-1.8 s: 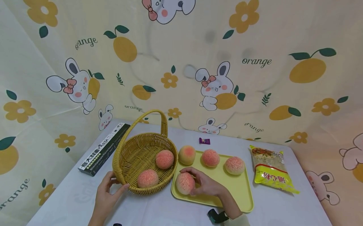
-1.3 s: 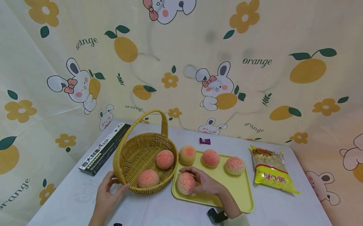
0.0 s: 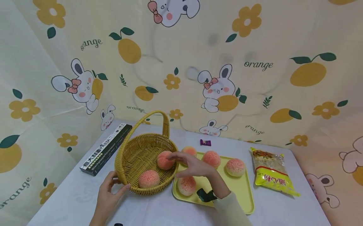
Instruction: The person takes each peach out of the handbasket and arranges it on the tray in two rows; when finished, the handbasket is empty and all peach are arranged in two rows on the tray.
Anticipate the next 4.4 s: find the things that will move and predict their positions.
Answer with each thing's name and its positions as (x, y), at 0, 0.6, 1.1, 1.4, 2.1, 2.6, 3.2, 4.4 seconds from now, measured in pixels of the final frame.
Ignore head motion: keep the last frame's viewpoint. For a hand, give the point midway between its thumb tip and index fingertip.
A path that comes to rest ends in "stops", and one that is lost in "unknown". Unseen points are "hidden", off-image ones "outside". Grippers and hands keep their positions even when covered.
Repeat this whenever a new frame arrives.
pink and yellow peach: (149, 180) (149, 180) (149, 180) (148, 181) (148, 180) (149, 181) (148, 181) (167, 165)
right hand: (174, 166) (156, 170) (148, 174) (148, 177) (149, 180) (150, 180) (149, 179) (169, 161)

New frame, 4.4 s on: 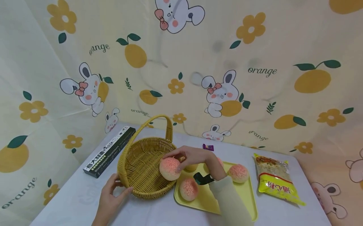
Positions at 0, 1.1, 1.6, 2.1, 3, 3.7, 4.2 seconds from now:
pink and yellow peach: (170, 168) (213, 189) (215, 193) (216, 196) stops
right hand: (172, 165) (216, 184) (218, 189) (219, 191) (219, 190) (215, 177) (188, 159)

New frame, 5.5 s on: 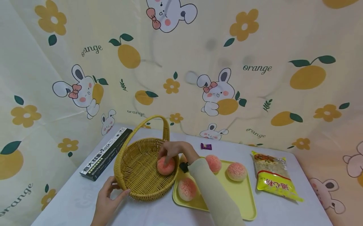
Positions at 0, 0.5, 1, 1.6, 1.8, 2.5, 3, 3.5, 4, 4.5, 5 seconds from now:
pink and yellow peach: (166, 166) (165, 167) (164, 168) (161, 168) (162, 169) (161, 170) (155, 170) (156, 160) (187, 157) (226, 174) (240, 197)
right hand: (164, 162) (165, 164) (164, 165) (162, 165) (161, 167) (159, 171) (154, 170) (157, 158) (189, 155) (228, 172) (241, 193)

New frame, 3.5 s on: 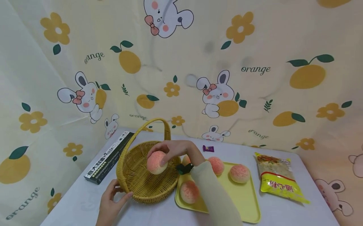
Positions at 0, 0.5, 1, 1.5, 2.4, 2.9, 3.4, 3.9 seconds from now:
pink and yellow peach: (157, 163) (187, 158) (227, 176) (242, 199) (241, 201) stops
right hand: (158, 161) (189, 156) (229, 174) (243, 194) (242, 197) (242, 196) (244, 193) (242, 196)

